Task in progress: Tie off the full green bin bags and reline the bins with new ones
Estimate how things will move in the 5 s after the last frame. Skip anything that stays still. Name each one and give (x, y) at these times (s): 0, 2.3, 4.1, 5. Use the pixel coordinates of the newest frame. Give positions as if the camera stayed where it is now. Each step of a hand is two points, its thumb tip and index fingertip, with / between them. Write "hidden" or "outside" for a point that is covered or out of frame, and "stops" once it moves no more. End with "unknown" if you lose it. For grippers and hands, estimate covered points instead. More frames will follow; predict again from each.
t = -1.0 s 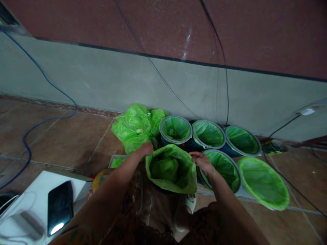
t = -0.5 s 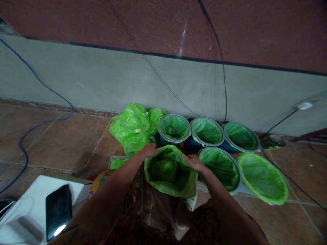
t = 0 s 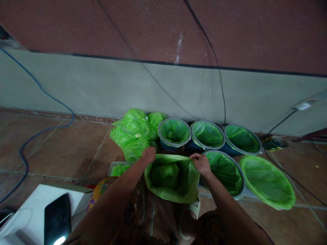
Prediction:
left hand: (152, 156)/(155, 156) (157, 194)/(160, 189) (162, 153)/(161, 153) (178, 151)/(176, 156)
right hand: (193, 159)/(189, 159) (185, 202)/(178, 191) (200, 173)/(200, 177) (177, 163)/(179, 155)

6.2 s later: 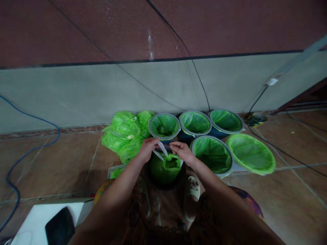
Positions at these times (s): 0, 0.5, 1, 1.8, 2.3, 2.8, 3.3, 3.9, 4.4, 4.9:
left hand: (161, 138)/(159, 145) (182, 168)/(181, 166) (176, 154)/(175, 156) (167, 144)/(171, 143) (166, 148)/(167, 152) (173, 163)/(171, 166) (172, 152)/(172, 159) (172, 155)/(173, 157) (172, 149)/(173, 150) (173, 150)/(175, 152)
right hand: (168, 147)/(168, 146) (179, 137)/(176, 142) (184, 136)/(185, 138) (169, 142)/(170, 148) (176, 151)/(178, 147) (172, 154)/(177, 160) (172, 153)/(172, 155) (176, 155)/(176, 157) (172, 151)/(171, 151) (177, 147)/(174, 148)

